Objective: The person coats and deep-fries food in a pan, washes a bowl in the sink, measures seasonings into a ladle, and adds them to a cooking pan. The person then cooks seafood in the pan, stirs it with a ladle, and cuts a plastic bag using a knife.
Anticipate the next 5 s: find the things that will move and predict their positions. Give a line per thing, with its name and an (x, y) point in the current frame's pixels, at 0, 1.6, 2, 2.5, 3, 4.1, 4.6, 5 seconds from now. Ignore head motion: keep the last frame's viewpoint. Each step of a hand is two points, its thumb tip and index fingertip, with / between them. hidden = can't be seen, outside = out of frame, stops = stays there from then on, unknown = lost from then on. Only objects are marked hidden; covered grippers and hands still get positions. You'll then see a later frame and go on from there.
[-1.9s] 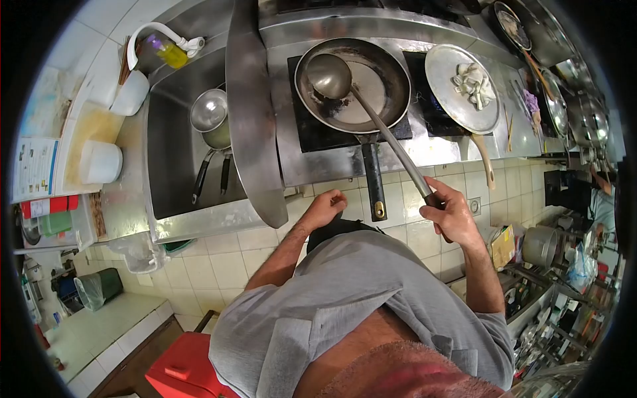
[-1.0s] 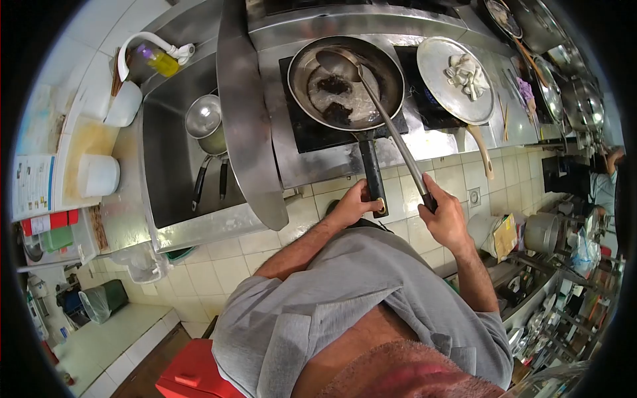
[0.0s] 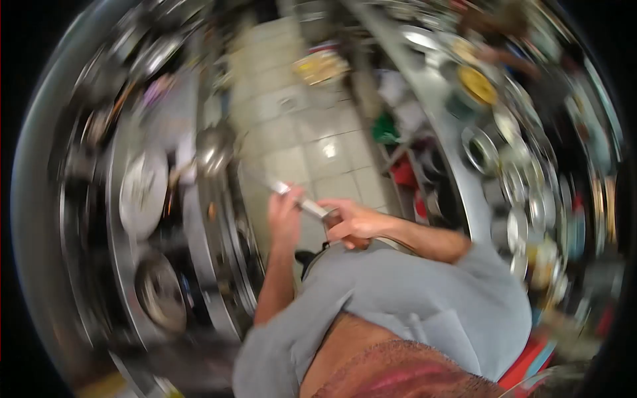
long steel ladle with wooden handle: (269, 182) hidden (170, 281) stops
steel mixing bowl: hidden (468, 66) (443, 15) (208, 72) (154, 122) (149, 117) (140, 121) (97, 167)
left hand: (290, 189)/(289, 181) (254, 135)/(255, 135) (246, 121)/(245, 124) (205, 174)/(208, 179) (208, 173)/(206, 176) (160, 117)/(157, 131) (145, 124)/(139, 135) (104, 168)/(99, 180)
right hand: (332, 236)/(315, 208) (456, 63)/(456, 63) (436, 32)/(435, 33) (227, 66)/(224, 67) (163, 111)/(161, 114) (131, 105)/(126, 111) (135, 129)/(132, 137) (73, 175)/(75, 179)

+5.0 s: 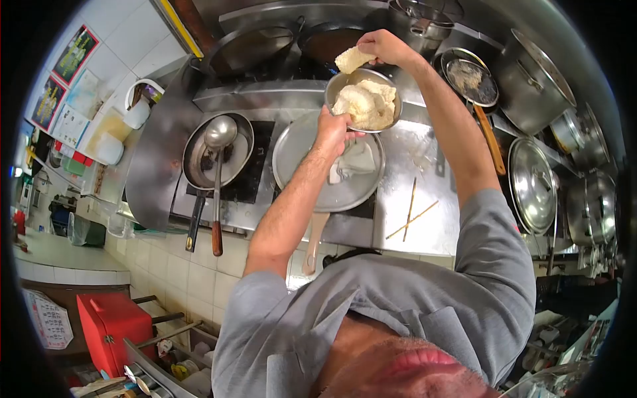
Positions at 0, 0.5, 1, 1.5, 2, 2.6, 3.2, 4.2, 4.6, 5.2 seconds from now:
steel mixing bowl: (363, 100) (347, 87) (356, 83) (348, 90) (356, 82) (360, 84) (353, 87) (351, 86) (346, 89) (358, 89)
pale coated food slice: hidden hidden hidden hidden hidden (343, 86) (336, 42) hidden hidden hidden
left hand: (352, 118)/(344, 102) (340, 101)/(330, 89) (349, 97)/(341, 87) (340, 101)/(333, 92) (347, 94)/(341, 85) (351, 96)/(346, 84) (344, 98)/(337, 89) (341, 98)/(332, 87) (338, 101)/(327, 89) (348, 101)/(338, 87)
right hand: (360, 47)/(358, 49) (340, 58)/(340, 47) (350, 51)/(346, 51) (344, 70)/(327, 63) (357, 56)/(351, 48) (351, 91)/(335, 79) (336, 40)/(336, 36) (338, 38)/(333, 29) (339, 73)/(325, 67) (373, 99)/(357, 91)

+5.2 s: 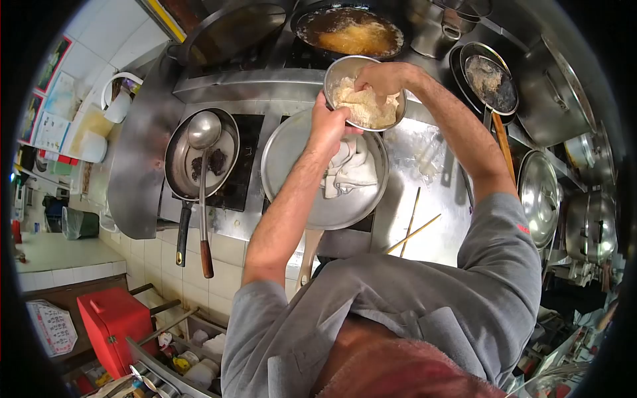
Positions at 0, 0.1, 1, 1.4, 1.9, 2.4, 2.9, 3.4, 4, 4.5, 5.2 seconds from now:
steel mixing bowl: (364, 94) (364, 91) (357, 86) (347, 89) (355, 81) (351, 81) (358, 84) (358, 77) (357, 79) (357, 73) (354, 79)
pale coated food slice: hidden (360, 94) (346, 21) hidden hidden hidden hidden hidden hidden hidden hidden
pale coated food slice: hidden hidden hidden hidden (344, 90) (372, 31) hidden hidden hidden hidden hidden
pale coated food slice: hidden hidden hidden hidden hidden hidden (354, 98) (334, 10) hidden hidden hidden
left hand: (351, 110)/(340, 87) (350, 107)/(340, 87) (341, 102)/(330, 83) (332, 104)/(320, 85) (340, 98)/(331, 82) (336, 98)/(323, 81) (345, 98)/(334, 81) (342, 93)/(331, 77) (344, 96)/(333, 80) (343, 91)/(331, 76) (341, 97)/(329, 80)
right hand: (382, 103)/(361, 91) (381, 96)/(364, 85) (343, 16)/(344, 16) (324, 30)/(318, 24) (349, 95)/(336, 81) (368, 26)/(366, 15) (374, 94)/(356, 88) (337, 10)/(336, 6) (367, 70)/(357, 56) (360, 27)/(359, 26) (345, 63)/(333, 48)

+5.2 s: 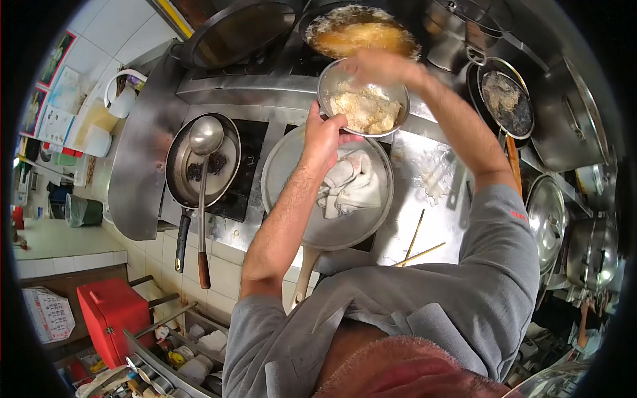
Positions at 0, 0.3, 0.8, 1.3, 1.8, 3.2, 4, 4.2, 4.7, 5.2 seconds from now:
steel mixing bowl: (363, 98) (374, 99) (363, 93) (357, 98) (366, 98) (364, 95) (308, 141) (270, 171) (153, 309) (130, 359)
pale coated food slice: hidden (356, 109) (341, 18) hidden hidden hidden hidden hidden hidden hidden
pale coated food slice: hidden hidden hidden hidden hidden (352, 83) (346, 42) hidden hidden hidden
left hand: (347, 118)/(336, 96) (357, 124)/(345, 100) (346, 115)/(333, 93) (337, 118)/(325, 99) (344, 123)/(338, 102) (350, 120)/(340, 98) (290, 184)/(272, 155) (251, 234)/(233, 200) (162, 349)/(150, 333) (141, 377)/(140, 373)
right hand: (355, 77)/(342, 60) (370, 116)/(351, 94) (344, 25)/(344, 17) (348, 45)/(332, 37) (371, 106)/(359, 99) (356, 91)/(351, 72) (344, 24)/(336, 14) (341, 4)/outside (174, 347)/(155, 347) (140, 356)/(137, 353)

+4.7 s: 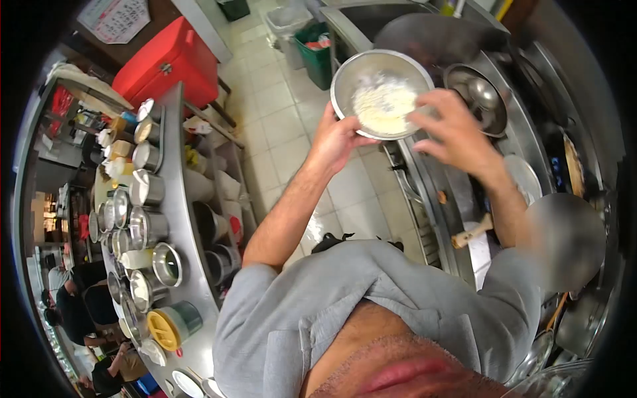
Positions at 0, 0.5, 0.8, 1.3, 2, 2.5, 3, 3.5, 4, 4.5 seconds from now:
long steel ladle with wooden handle: (472, 103) (472, 103) (472, 103) (472, 103) (472, 103) (472, 103) (472, 103) (472, 103) (472, 103) (448, 104)
steel mixing bowl: (383, 95) (188, 105) (286, 37) outside (422, 60) stops
left hand: (363, 121)/(357, 96) (169, 115)/(169, 113) (196, 103)/(197, 108) (234, 38)/(234, 43) outside (440, 9)/(443, 14) (428, 26)/(430, 32) (395, 32)/(402, 36) (382, 8)/(391, 10) (406, 13)/(415, 13)
right hand: (423, 144)/(417, 115) (207, 100)/(209, 94) (284, 24)/(282, 26) outside (457, 16)/(463, 26) (453, 19)/(465, 26) (450, 19)/(454, 21) (464, 17)/(461, 24) (474, 77)/(488, 95) (417, 87)/(421, 91)

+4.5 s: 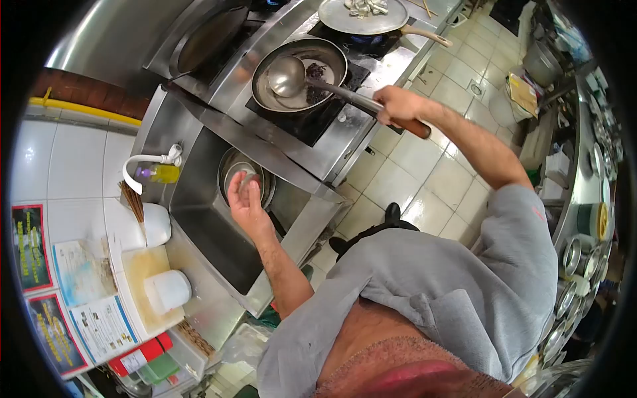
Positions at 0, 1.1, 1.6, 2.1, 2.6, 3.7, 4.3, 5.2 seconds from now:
long steel ladle with wooden handle: (343, 93) (458, 155) (511, 163) (491, 102) (467, 55) (449, 41) (498, 38) (418, 7)
left hand: (249, 182)/(238, 174) (434, 189)/(440, 171) (487, 160)/(489, 145) (462, 84)/(457, 76) (424, 108)/(418, 109) (455, 95)/(449, 99) (441, 100)/(436, 103) (441, 186)/(434, 189)
right hand: (383, 116)/(380, 111) (466, 243)/(473, 213) (518, 197)/(516, 191) (502, 112)/(503, 114) (479, 54)/(478, 56) (461, 40)/(462, 41) (516, 41)/(512, 43) (483, 8)/(470, 9)

